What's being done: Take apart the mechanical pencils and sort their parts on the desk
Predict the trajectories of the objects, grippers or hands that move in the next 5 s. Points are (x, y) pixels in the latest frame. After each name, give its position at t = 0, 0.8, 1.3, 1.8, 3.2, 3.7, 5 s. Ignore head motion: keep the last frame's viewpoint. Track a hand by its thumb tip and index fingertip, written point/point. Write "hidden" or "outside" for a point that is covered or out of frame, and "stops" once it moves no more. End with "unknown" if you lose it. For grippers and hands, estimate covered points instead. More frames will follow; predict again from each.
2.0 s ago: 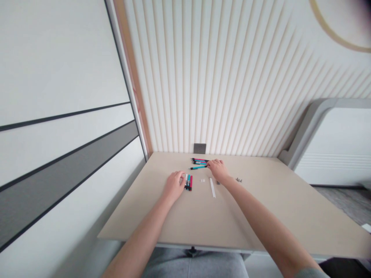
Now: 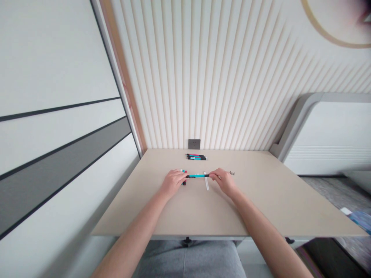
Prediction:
right hand: (211, 174)/(209, 179) (212, 173)/(212, 184) (210, 176)/(208, 176) (211, 176)/(210, 180) (209, 177)/(206, 176) (209, 177)/(207, 177) (241, 172)/(235, 167)

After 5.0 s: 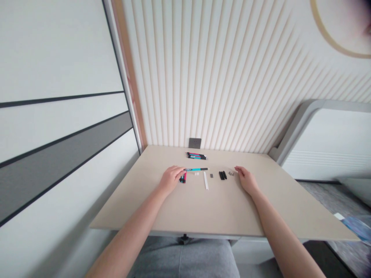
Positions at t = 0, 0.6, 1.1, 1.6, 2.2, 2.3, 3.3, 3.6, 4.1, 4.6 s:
turquoise mechanical pencil barrel: (194, 170) (194, 170) (194, 171) (195, 173) (195, 174) (195, 174) (198, 178) stops
black pencil grip: (204, 169) (204, 170) (203, 170) (205, 173) (205, 175) (205, 175) (208, 180) (208, 180) (209, 181) (211, 179)
left hand: (185, 172)/(187, 171) (185, 172)/(187, 171) (185, 172)/(187, 171) (186, 174)/(188, 172) (186, 175)/(188, 175) (186, 175)/(188, 174) (189, 178)/(192, 176) (189, 180)/(191, 180) (187, 178)/(192, 175) (189, 179)/(189, 180)
right hand: (240, 173)/(235, 168) (240, 176)/(237, 170) (237, 175)/(234, 175) (235, 175)/(234, 173) (236, 175)/(233, 174) (236, 175)/(232, 173) (211, 179)/(209, 184) (211, 181)/(208, 182) (213, 179)/(210, 190) (211, 180)/(208, 178)

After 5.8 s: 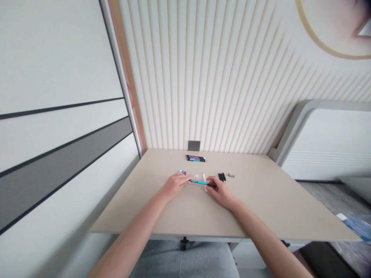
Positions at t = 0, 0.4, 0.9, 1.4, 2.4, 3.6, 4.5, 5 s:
turquoise mechanical pencil barrel: (199, 182) (200, 182) (199, 181) (198, 180) (197, 180) (196, 186) (173, 170) (176, 173)
left hand: (190, 182)/(193, 180) (190, 183)/(194, 181) (190, 182)/(190, 184) (189, 180)/(189, 182) (189, 181)/(190, 181) (189, 184)/(189, 185) (171, 173)/(172, 172) (175, 177)/(175, 174)
right hand: (208, 187)/(206, 182) (209, 185)/(206, 184) (208, 187)/(204, 180) (211, 185)/(205, 180) (214, 186)/(211, 186) (203, 194)/(202, 190) stops

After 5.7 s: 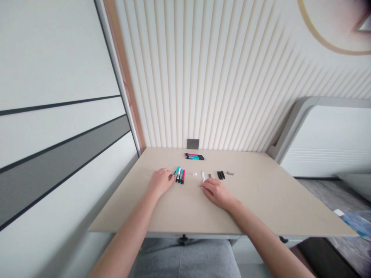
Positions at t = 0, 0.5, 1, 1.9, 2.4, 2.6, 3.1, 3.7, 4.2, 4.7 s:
left hand: (172, 176)/(172, 179) (171, 175)/(174, 176) (174, 176)/(177, 176) (183, 185)/(184, 178) stops
right hand: (205, 189)/(201, 188) (207, 185)/(204, 185) (205, 173)/(203, 174) (197, 176)/(196, 175) (197, 175)/(196, 174) (196, 175)/(195, 172) (193, 175)/(193, 175) (194, 175)/(194, 173) (196, 175)/(194, 174) (198, 174)/(196, 171)

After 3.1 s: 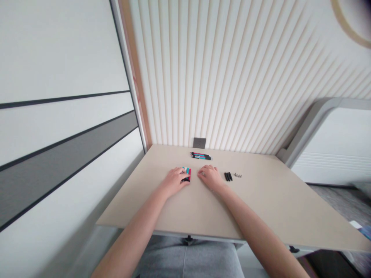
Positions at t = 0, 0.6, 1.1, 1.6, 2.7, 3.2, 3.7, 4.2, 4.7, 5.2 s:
black pencil grip: hidden hidden hidden hidden (209, 180) (200, 177) (206, 176) (204, 179) (206, 175) (207, 178)
left hand: (189, 183)/(191, 178) (189, 183)/(191, 177) (189, 183)/(191, 177) (188, 183)/(191, 177) (193, 180)/(195, 171) (192, 178)/(194, 177) (190, 176)/(193, 175) (191, 179)/(195, 177) (188, 181)/(200, 176) (186, 177)/(197, 171)
right hand: (199, 174)/(199, 175) (201, 174)/(200, 173) (202, 174)/(200, 173) (204, 173)/(203, 170) (209, 180)/(208, 181) (199, 179)/(196, 177) (204, 177)/(201, 176) (202, 180)/(198, 178) (203, 177)/(200, 173) (205, 178)/(203, 173)

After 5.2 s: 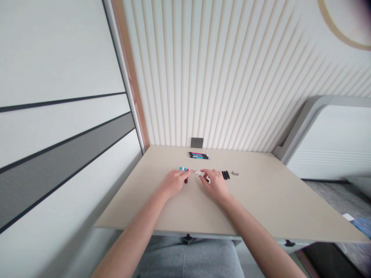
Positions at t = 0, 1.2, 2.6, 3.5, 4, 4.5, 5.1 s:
black pencil grip: (205, 178) (199, 186) stops
left hand: (184, 177)/(195, 171) (192, 183)/(199, 173) (190, 181)/(197, 176) (191, 181)/(197, 177) (191, 181)/(197, 177) (193, 184)/(198, 176) (200, 190)/(203, 178)
right hand: (202, 177)/(200, 173) (203, 171)/(201, 174) (220, 175)/(219, 178) (220, 175)/(217, 175) (218, 177)/(217, 175) (213, 172)/(211, 174) (204, 178)/(197, 174)

